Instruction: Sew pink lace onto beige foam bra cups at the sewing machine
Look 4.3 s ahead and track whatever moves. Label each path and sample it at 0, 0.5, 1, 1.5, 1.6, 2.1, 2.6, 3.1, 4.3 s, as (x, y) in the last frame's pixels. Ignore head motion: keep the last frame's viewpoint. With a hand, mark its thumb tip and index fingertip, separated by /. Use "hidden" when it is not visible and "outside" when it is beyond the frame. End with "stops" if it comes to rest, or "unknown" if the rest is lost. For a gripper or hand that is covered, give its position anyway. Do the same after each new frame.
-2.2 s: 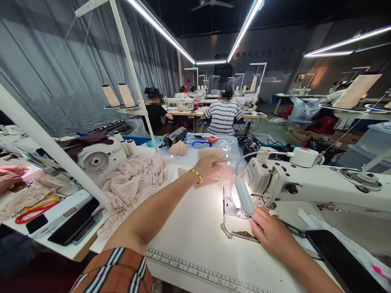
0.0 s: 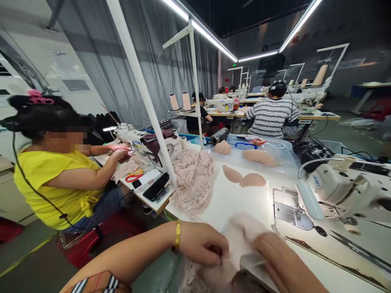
pink lace piece with sewn cups: (235, 248) (224, 274) stops
pink lace panel: hidden hidden (192, 160) (235, 206) (239, 213) (244, 216) (256, 211) (258, 235) (268, 234)
dark metal thread snips: (345, 243) (345, 243) (345, 243) (318, 238) (308, 243) (283, 235) (309, 244) (366, 264) (366, 264)
left hand: (217, 268)/(222, 268) (214, 177)/(208, 174) (197, 142)/(199, 147) (251, 206)/(254, 194) (255, 219)/(258, 204) (241, 217)/(254, 202) (247, 210)/(254, 215) (257, 237)/(262, 236) (256, 178)/(257, 179)

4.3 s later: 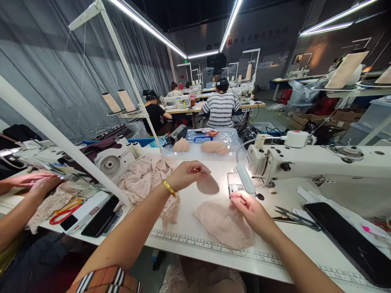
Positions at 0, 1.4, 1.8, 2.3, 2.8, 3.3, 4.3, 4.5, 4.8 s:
pink lace panel: (225, 224) (216, 193) (220, 193) (220, 193) (220, 190) (224, 183) (223, 181) (220, 180) (219, 193)
beige foam bra cup: (207, 183) (228, 199) (236, 201) (235, 200) (236, 197) (238, 190) (237, 189) (235, 187) (227, 194)
left hand: (207, 174)/(209, 174) (224, 205)/(225, 203) (232, 203)/(229, 205) (236, 202)/(232, 206) (241, 202)/(234, 203) (242, 198)/(238, 197) (237, 194)/(236, 195) (230, 190)/(235, 190) (240, 233)/(240, 223)
right hand: (233, 198)/(230, 198) (242, 208)/(236, 213) (255, 206)/(243, 206) (254, 204)/(244, 203) (254, 204)/(246, 205) (256, 201)/(255, 208) (258, 201)/(258, 207) (255, 200)/(254, 206) (239, 200)/(237, 193)

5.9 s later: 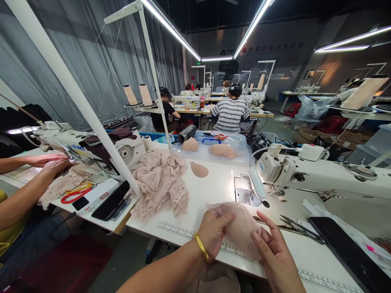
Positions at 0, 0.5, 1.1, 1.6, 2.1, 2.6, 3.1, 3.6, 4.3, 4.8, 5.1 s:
pink lace panel: (237, 227) (246, 229) (241, 226) (240, 223) (243, 223) (245, 219) (260, 249) (265, 233) (269, 233) (266, 231) (263, 223)
beige foam bra cup: (243, 230) (251, 234) (249, 229) (249, 226) (250, 225) (251, 222) (258, 232) (259, 219) (260, 217) (259, 214) (257, 209)
left hand: (237, 211)/(239, 207) (248, 227)/(247, 213) (243, 226)/(246, 210) (244, 217)/(244, 206) (244, 209)/(246, 207) (248, 203)/(247, 202) (246, 254)/(250, 260) (248, 230)/(249, 232) (255, 230)/(256, 231) (252, 223)/(252, 226) (246, 212)/(243, 214)
right hand: (255, 229)/(256, 212) (262, 236)/(266, 221) (267, 232)/(261, 215) (261, 227)/(262, 210) (259, 228)/(263, 210) (257, 230)/(263, 211) (261, 223)/(255, 229) (265, 209)/(256, 213) (269, 208)/(259, 211) (269, 207)/(258, 207) (270, 207)/(257, 202)

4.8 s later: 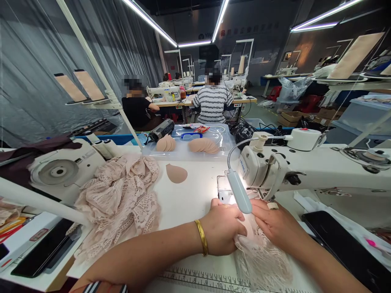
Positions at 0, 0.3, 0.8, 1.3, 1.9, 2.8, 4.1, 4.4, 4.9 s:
pink lace panel: (257, 248) (252, 238) (244, 231) (242, 225) (242, 221) (239, 214) (234, 201) stops
beige foam bra cup: (247, 225) (245, 219) (239, 212) (235, 207) (234, 203) (233, 220) (233, 208) stops
left hand: (239, 242)/(239, 244) (231, 227)/(228, 230) (221, 218)/(220, 219) (219, 217)/(225, 217) (221, 215)/(226, 216) (223, 237)/(228, 225) (223, 213)/(226, 215) (221, 212)/(225, 214) (223, 215)/(227, 215)
right hand: (258, 214)/(246, 214) (260, 213)/(245, 208) (257, 218)/(253, 230) (261, 216)/(253, 221) (260, 209)/(251, 202) (266, 217)/(259, 220) (254, 210)/(243, 201) (257, 208)/(252, 212) (256, 209)/(255, 219)

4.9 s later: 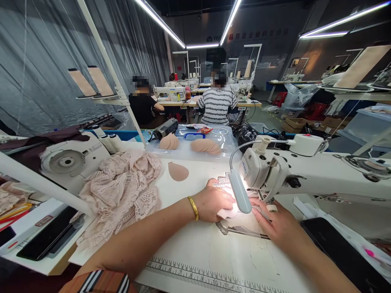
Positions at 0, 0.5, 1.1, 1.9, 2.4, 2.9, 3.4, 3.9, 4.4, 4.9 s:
pink lace panel: (233, 201) (232, 202) (229, 198) (221, 187) (219, 181) stops
beige foam bra cup: (232, 208) (231, 209) (229, 199) (223, 185) (222, 181) stops
pink lace panel: hidden hidden hidden hidden (145, 222) (175, 242) (196, 279) (197, 276) (207, 274) (209, 257)
right hand: (255, 210)/(253, 221) (256, 210)/(249, 210) (252, 230)/(244, 236) (251, 214)/(245, 215) unknown

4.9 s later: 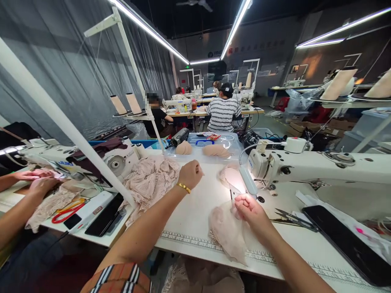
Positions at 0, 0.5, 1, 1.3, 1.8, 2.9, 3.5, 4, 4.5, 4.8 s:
beige foam bra cup: (199, 172) (222, 219) (227, 204) (224, 208) (239, 208) (244, 209) (243, 200) (242, 197) (238, 204) (226, 211)
pink lace panel: (228, 230) (233, 239) (233, 239) (218, 203) (226, 202) (227, 200) (233, 194) (232, 191) (226, 196) (217, 209)
left hand: (200, 171)/(200, 170) (217, 212)/(213, 207) (223, 202)/(217, 200) (221, 222)/(216, 214) (238, 210)/(232, 210) (244, 212)/(241, 212) (243, 201)/(240, 201) (243, 197)/(238, 198) (232, 201)/(238, 198) (232, 237)/(233, 233)
right hand: (235, 200)/(235, 202) (238, 204)/(236, 201) (247, 206)/(246, 202) (241, 213)/(235, 214) (255, 207)/(244, 208) (259, 211)/(249, 212) (258, 202)/(256, 208) (258, 202)/(259, 208) (247, 202)/(244, 198) (232, 209)/(233, 196)

